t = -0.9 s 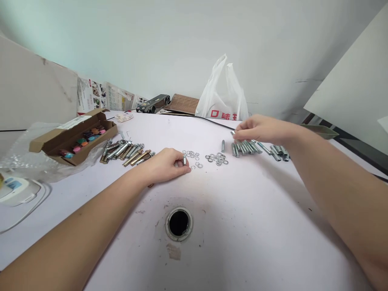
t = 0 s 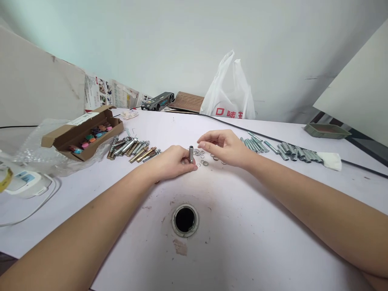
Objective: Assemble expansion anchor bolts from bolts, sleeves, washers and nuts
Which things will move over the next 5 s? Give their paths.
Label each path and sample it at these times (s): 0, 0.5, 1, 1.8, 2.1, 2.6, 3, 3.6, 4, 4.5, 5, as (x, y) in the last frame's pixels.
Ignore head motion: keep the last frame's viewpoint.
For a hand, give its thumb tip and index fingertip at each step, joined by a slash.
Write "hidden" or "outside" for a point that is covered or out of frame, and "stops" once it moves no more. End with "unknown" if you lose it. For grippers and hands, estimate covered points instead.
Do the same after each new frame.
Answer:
silver metal sleeve: (192, 154) (191, 161) (191, 158) (191, 159) (187, 159) (179, 160) (173, 163) (183, 159) (188, 158) stops
flat silver washer: (205, 163) (204, 163) (193, 152) (191, 157) (188, 156) (179, 157) (173, 161) (183, 156) (189, 155) stops
small silver nut: hidden hidden hidden hidden hidden hidden (182, 154) (193, 152) (189, 152) stops
left hand: (198, 168)/(193, 168) (198, 170)/(194, 164) (197, 167)/(194, 167) (198, 166)/(191, 168) (193, 165)/(188, 166) (184, 170)/(182, 169) (177, 173)/(175, 171) (188, 167)/(183, 165) (194, 164)/(188, 163) stops
right hand: (200, 149)/(198, 149) (205, 164)/(202, 162) (198, 154)/(199, 155) (200, 156)/(198, 157) (212, 146)/(214, 146) (212, 156)/(212, 157) (186, 159)/(184, 158) (198, 158)/(196, 158) (195, 155)/(187, 154) (198, 149)/(213, 161) (209, 136)/(217, 161)

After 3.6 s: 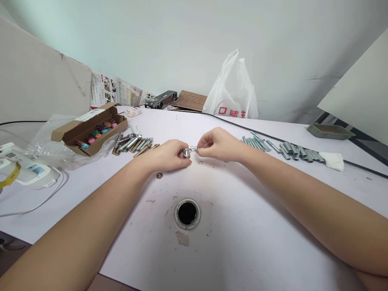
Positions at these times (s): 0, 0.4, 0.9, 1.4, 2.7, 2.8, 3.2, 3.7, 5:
silver metal sleeve: (186, 155) (191, 154) (192, 153) (191, 155) (144, 141) (147, 141) hidden hidden hidden
flat silver washer: (186, 153) (192, 152) (192, 151) (191, 152) (148, 140) (151, 141) hidden hidden hidden
small silver nut: (196, 149) (192, 149) (192, 149) (191, 151) (150, 140) (152, 140) hidden hidden hidden
silver bolt: hidden hidden hidden hidden (243, 146) (243, 146) (241, 145) (227, 135) (192, 152)
left hand: (190, 163)/(186, 161) (197, 161)/(191, 160) (198, 160)/(191, 160) (199, 161)/(190, 160) (149, 144)/(135, 147) (150, 143)/(139, 145) (164, 136)/(159, 139) (191, 142)/(184, 151) (197, 159)/(192, 161)
right hand: (201, 155)/(199, 155) (198, 151)/(190, 150) (201, 145)/(215, 158) (212, 133)/(220, 157) (232, 127)/(251, 143) (241, 130)/(259, 140) (240, 150)/(254, 149) (231, 147)/(239, 151) (203, 158)/(206, 161)

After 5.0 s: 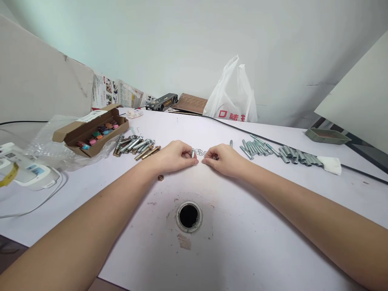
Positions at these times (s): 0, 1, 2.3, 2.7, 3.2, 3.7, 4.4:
bunch of silver metal sleeves: (300, 158) (300, 158) hidden (294, 157) (266, 172) (264, 178) (264, 178)
silver metal sleeve: hidden hidden hidden hidden (251, 169) (207, 192) (207, 192)
pair of silver metal sleeves: hidden hidden hidden hidden (326, 164) (321, 167) (309, 164)
left hand: (199, 161)/(193, 163) (177, 159)/(185, 153) (204, 157)/(195, 160) (202, 156)/(194, 160) (203, 156)/(194, 160) (202, 161)/(196, 162) (199, 158)/(193, 162)
right hand: (205, 160)/(207, 163) (211, 160)/(202, 155) (284, 142)/(297, 149) (292, 153)/(292, 154) (265, 170)/(263, 172) (307, 164)/(317, 164) (300, 169)/(309, 163)

